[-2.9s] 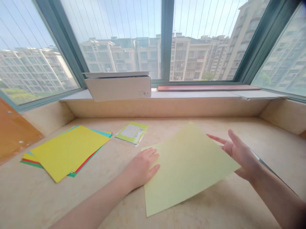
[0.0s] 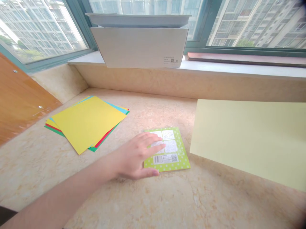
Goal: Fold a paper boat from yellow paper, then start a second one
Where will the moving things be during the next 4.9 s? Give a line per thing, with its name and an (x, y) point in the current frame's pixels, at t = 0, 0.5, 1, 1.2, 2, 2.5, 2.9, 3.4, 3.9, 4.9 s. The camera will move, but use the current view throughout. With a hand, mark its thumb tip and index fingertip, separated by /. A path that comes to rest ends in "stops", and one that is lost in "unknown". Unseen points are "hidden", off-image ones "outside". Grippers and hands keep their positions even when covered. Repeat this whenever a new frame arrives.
pale yellow paper sheet: hidden hidden (295, 225) (278, 221) (226, 190) (223, 190) stops
green origami paper packet: (165, 149) (152, 143) (149, 142) stops
left hand: (158, 175)/(166, 148) (148, 162)/(160, 146) (201, 217)/(218, 187) (198, 209)/(218, 186) (196, 181)/(202, 164) (196, 182)/(198, 165) stops

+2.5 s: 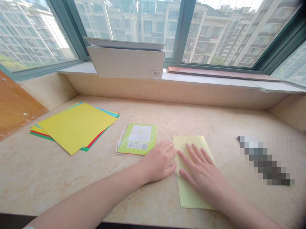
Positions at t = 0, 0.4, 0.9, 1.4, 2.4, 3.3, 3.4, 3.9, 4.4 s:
left hand: (176, 166)/(178, 153) (176, 166)/(178, 152) (176, 166)/(178, 152) (177, 166)/(178, 152) (177, 166)/(179, 152) (180, 172)/(179, 150) (180, 171)/(178, 150) (182, 177)/(179, 151) (182, 179)/(178, 150)

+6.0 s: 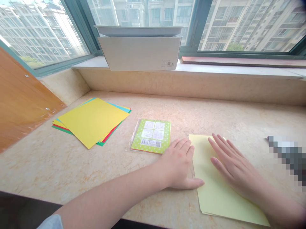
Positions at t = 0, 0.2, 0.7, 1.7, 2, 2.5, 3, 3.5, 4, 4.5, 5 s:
right hand: (212, 160)/(210, 139) (218, 173)/(215, 148) (222, 178)/(214, 152) (225, 194)/(213, 164) (219, 161)/(213, 140) (217, 163)/(211, 142) (221, 174)/(215, 149) (229, 191)/(219, 163) (230, 191)/(217, 164) (219, 162)/(213, 142) (218, 160)/(210, 143)

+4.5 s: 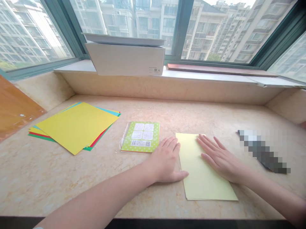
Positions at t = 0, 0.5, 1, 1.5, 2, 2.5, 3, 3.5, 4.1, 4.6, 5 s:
pale yellow paper sheet: (199, 163) (200, 164) (207, 180) (227, 182) (221, 168) (215, 167) (213, 167) (216, 167) (232, 158) (194, 141) (194, 150)
left hand: (189, 175)/(181, 145) (190, 178)/(182, 144) (184, 186)/(189, 154) (201, 206)/(209, 194) (211, 172)/(204, 165) (201, 170)/(209, 157) (213, 182)/(219, 172) (216, 181)/(224, 169) (230, 170)/(226, 136) (193, 129)/(189, 133) (190, 131)/(186, 140)
right hand: (202, 156)/(197, 139) (201, 155)/(194, 140) outside/(225, 202) (269, 208)/(250, 202) (249, 179)/(239, 180) (237, 171)/(226, 160) (235, 171)/(223, 161) (235, 178)/(230, 167) (255, 169)/(252, 155) (213, 122)/(196, 121) (208, 131)/(195, 127)

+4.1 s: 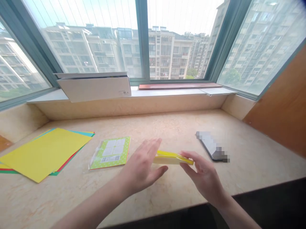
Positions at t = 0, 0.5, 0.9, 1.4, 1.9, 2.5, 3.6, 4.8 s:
pale yellow paper sheet: (170, 158) (145, 150) (143, 157) (144, 158) (139, 159) (140, 163) (155, 158) (147, 137)
left hand: (166, 167)/(164, 141) (142, 140)/(145, 144) (139, 142)/(141, 150) (138, 146)/(139, 158) (135, 142)/(133, 154) (137, 144)/(138, 156) (148, 153)/(145, 163) (136, 137)/(147, 140)
right hand: (184, 163)/(181, 153) (152, 132)/(148, 133) (150, 140)/(147, 138) (151, 143)/(147, 146) (154, 146)/(155, 145) (156, 144)/(159, 142) (157, 141)/(155, 149) (161, 133)/(157, 142)

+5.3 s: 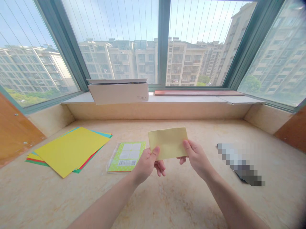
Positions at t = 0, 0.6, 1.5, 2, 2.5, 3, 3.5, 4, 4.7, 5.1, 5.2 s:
pale yellow paper sheet: (168, 143) (165, 151) (169, 146) (168, 150) (166, 184) (171, 195) (171, 184) (167, 189) stops
left hand: (161, 147)/(165, 166) (152, 141)/(157, 148) (151, 144)/(153, 132) (155, 144)/(154, 138) (161, 163)/(162, 167) (161, 172)/(162, 176) (162, 172)/(168, 173) (159, 170)/(164, 170) (158, 170)/(166, 163) stops
right hand: (184, 140)/(178, 149) (179, 145)/(176, 155) (181, 143)/(176, 148) (181, 142)/(177, 138) (195, 159)/(175, 156) (176, 164)/(172, 162) (177, 160)/(173, 158) (174, 175)/(163, 174) (172, 180)/(165, 178) (174, 182)/(164, 179) (175, 183)/(164, 178)

